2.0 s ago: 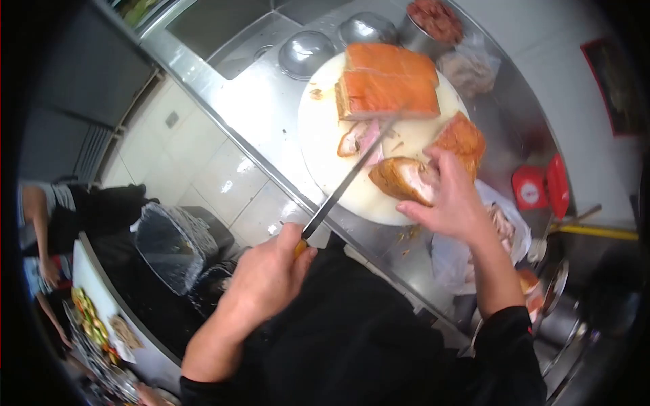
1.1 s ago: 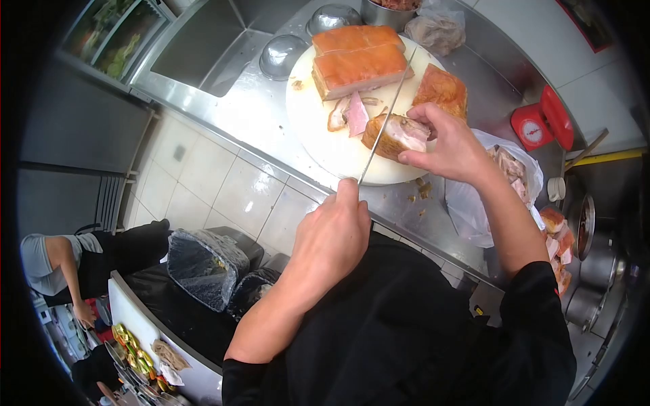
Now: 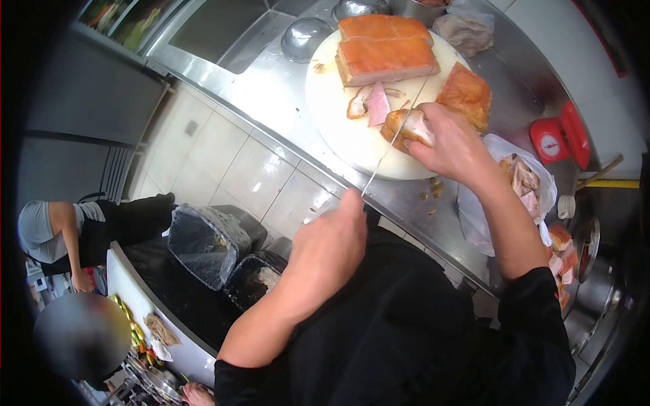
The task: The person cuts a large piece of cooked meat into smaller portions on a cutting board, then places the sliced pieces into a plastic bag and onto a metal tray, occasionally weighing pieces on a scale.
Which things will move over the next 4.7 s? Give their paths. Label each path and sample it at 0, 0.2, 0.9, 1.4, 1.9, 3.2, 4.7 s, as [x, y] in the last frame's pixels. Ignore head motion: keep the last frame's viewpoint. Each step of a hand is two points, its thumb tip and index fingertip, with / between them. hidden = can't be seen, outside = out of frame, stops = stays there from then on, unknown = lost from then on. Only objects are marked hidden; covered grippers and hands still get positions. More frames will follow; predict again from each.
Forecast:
yellow-handled knife: [381, 162] [361, 194] [362, 143] [357, 147] [358, 149] [356, 148] [353, 158]
roast pork chunk: [408, 128] [408, 127] [428, 134] [415, 136] [414, 138] [466, 149] [572, 128]
left hand: [361, 219]/[346, 213] [337, 252]/[325, 248] [333, 173]/[335, 159] [338, 186]/[325, 174] [340, 187]/[322, 178] [336, 187]/[321, 174] [347, 202]/[329, 192]
right hand: [414, 143]/[425, 118] [414, 142]/[423, 116] [433, 122]/[432, 105] [437, 164]/[425, 92] [422, 166]/[415, 95] [496, 140]/[440, 119] [567, 124]/[581, 124]

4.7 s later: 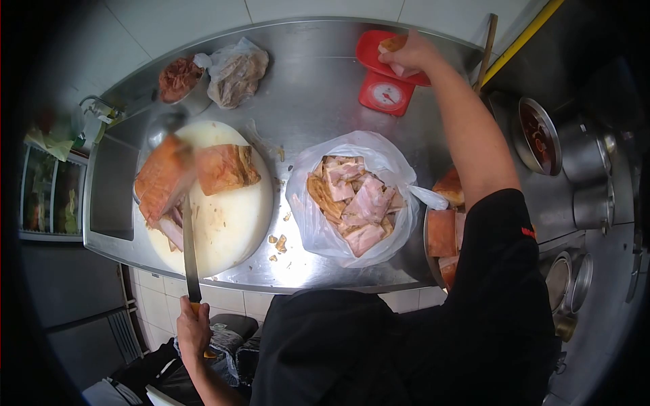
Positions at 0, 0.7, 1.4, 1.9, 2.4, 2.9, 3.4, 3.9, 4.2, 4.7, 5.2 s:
yellow-handled knife: [192, 274] [192, 273] [176, 280] [179, 273] [182, 299] [183, 304] [184, 272] [188, 246] [185, 247] [187, 246] [186, 254]
roast pork chunk: [397, 54] [390, 45] [196, 245] [192, 246] [191, 245] [192, 245] [227, 221] [214, 215] [316, 41] [392, 49] [386, 53]
left hand: [204, 305]/[193, 304] [205, 310]/[193, 307] [188, 316]/[180, 311] [189, 308]/[181, 302] [187, 340]/[182, 339] [186, 342]/[182, 341] [197, 300]/[197, 291] [196, 274]/[198, 261] [190, 281]/[179, 274] stops
right hand: [382, 58]/[408, 38] [374, 43]/[395, 26] [194, 242]/[195, 209] [191, 237]/[184, 228] [190, 238]/[184, 230] [190, 238]/[185, 229] [215, 213]/[209, 201] [204, 210]/[209, 200] [289, 41]/[325, 12] [377, 49]/[396, 45] [367, 54]/[393, 44]

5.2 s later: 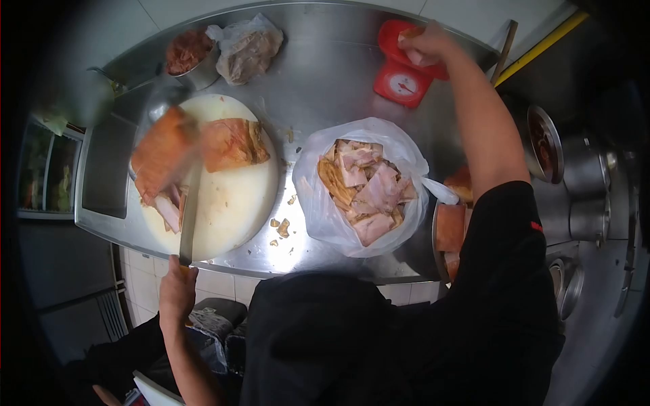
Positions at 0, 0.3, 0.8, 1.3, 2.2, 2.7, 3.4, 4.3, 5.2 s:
yellow-handled knife: [187, 239] [187, 238] [188, 234] [185, 232] [182, 231] [182, 272] [178, 288] [272, 260] [220, 273]
roast pork chunk: [414, 46] [418, 46] [485, 60] [550, 213] [529, 206] hidden hidden hidden hidden
bunch of pork slices: [170, 208] [170, 208] [170, 208] [170, 208] [170, 208] [170, 208] [173, 204] [362, 160] [371, 159]
left hand: [193, 271]/[181, 265] [193, 271]/[180, 266] [191, 270]/[179, 265] [187, 266]/[177, 254] [182, 264]/[177, 254] [190, 310]/[180, 308] [184, 306]/[191, 304] [256, 297]/[254, 286] [215, 313]/[215, 310]
right hand: [397, 44]/[421, 38] [399, 42]/[428, 29] [476, 55]/[480, 48] [549, 210]/[569, 202] [528, 212]/[527, 201] [396, 193]/[371, 117] [171, 217]/[172, 194] [362, 160]/[377, 129] [287, 199]/[285, 174]

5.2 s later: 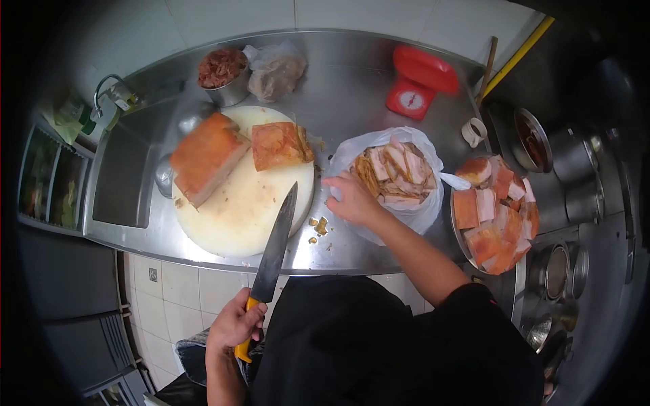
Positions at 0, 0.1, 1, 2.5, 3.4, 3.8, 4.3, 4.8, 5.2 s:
yellow-handled knife: [270, 266] [271, 265] [232, 288] [248, 240] [243, 262] [248, 204] [243, 293] [217, 269] [223, 309]
roast pork chunk: [281, 145] [281, 145] [250, 184] [257, 204] [249, 208] [249, 209] [247, 210] [252, 213] [270, 209]
left hand: [266, 306]/[263, 305] [266, 304]/[263, 303] [247, 342]/[234, 331] [258, 281]/[246, 280] [250, 300]/[241, 299] [255, 236]/[244, 237] [247, 341]/[234, 342] [217, 308]/[207, 302] [235, 339]/[239, 339]
right hand: [328, 199]/[326, 177] [324, 185]/[325, 164] [261, 209]/[245, 150] [262, 223]/[262, 180] [265, 222]/[263, 179] [263, 223]/[263, 183] [265, 224]/[262, 180] [268, 230]/[258, 174] [221, 224]/[225, 191]

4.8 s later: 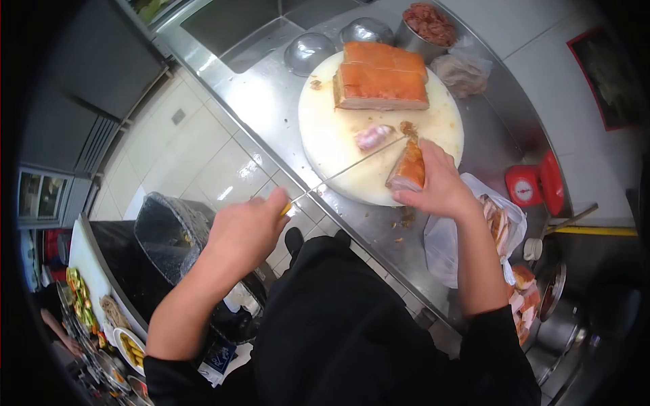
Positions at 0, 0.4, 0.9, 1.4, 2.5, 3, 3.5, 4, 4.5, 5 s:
yellow-handled knife: [323, 183] [282, 223] [290, 199] [289, 197] [284, 215] [286, 210] [300, 199] [304, 210] [308, 192] [301, 210]
roast pork chunk: [408, 170] [433, 185] [433, 185] [433, 185] [409, 158] stops
small pork trimming: [374, 137] [370, 134] [456, 141] [502, 219] hidden hidden hidden hidden hidden hidden
small brown meat scrap: [408, 129] [408, 129] [408, 129] [408, 129] [408, 129] [457, 136] [495, 144] hidden hidden hidden
left hand: [284, 219]/[274, 204] [272, 264]/[267, 263] [274, 239]/[272, 237] [277, 233]/[274, 232] [273, 263]/[258, 250] [276, 255]/[265, 250] [288, 245]/[270, 239] [299, 259]/[280, 251] [300, 240]/[288, 233] [289, 254]/[271, 239]
right hand: [398, 192]/[424, 141] [353, 145]/[375, 121] [408, 155]/[413, 134] [465, 237]/[477, 209] [407, 178]/[427, 131] [398, 129]/[395, 123] [500, 130]/[494, 127] [445, 130]/[447, 129] [484, 224]/[483, 215] [411, 175]/[437, 149]

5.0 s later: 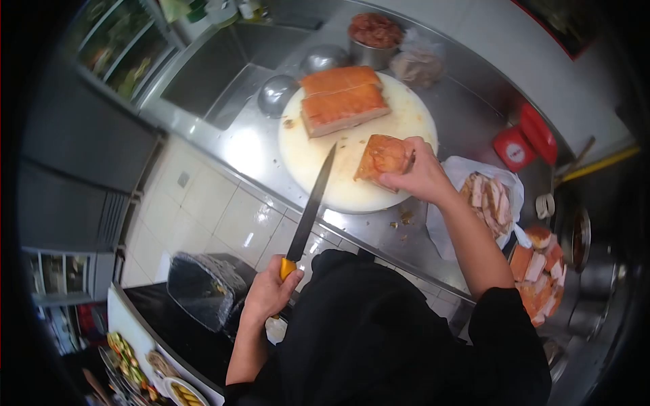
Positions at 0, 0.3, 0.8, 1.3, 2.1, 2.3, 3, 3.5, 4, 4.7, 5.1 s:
yellow-handled knife: [303, 233] [305, 227] [315, 207] [338, 196] [338, 202] [348, 187] [337, 194] [352, 187] [338, 227] [346, 200] [368, 162]
roast pork chunk: [385, 161] [378, 175] [378, 167] [376, 164] [376, 163] [376, 164] [385, 173] [394, 172] [393, 171] [393, 173] [399, 168]
left hand: [301, 272]/[284, 264] [300, 272]/[288, 262] [307, 253]/[296, 237] [328, 240]/[314, 231] [328, 239]/[314, 236] [336, 224]/[324, 221] [323, 223]/[311, 218] [343, 229]/[330, 215] [322, 269]/[308, 257] [327, 245]/[319, 241] [351, 205]/[348, 197]
right hand: [386, 176]/[405, 145] [379, 194]/[388, 173] [375, 185]/[387, 148] [375, 172]/[379, 148] [371, 171]/[382, 151] [369, 172]/[381, 152] [389, 194]/[375, 145] [380, 187]/[389, 152] [381, 184]/[388, 150] [382, 187]/[386, 156] [385, 186]/[390, 155]

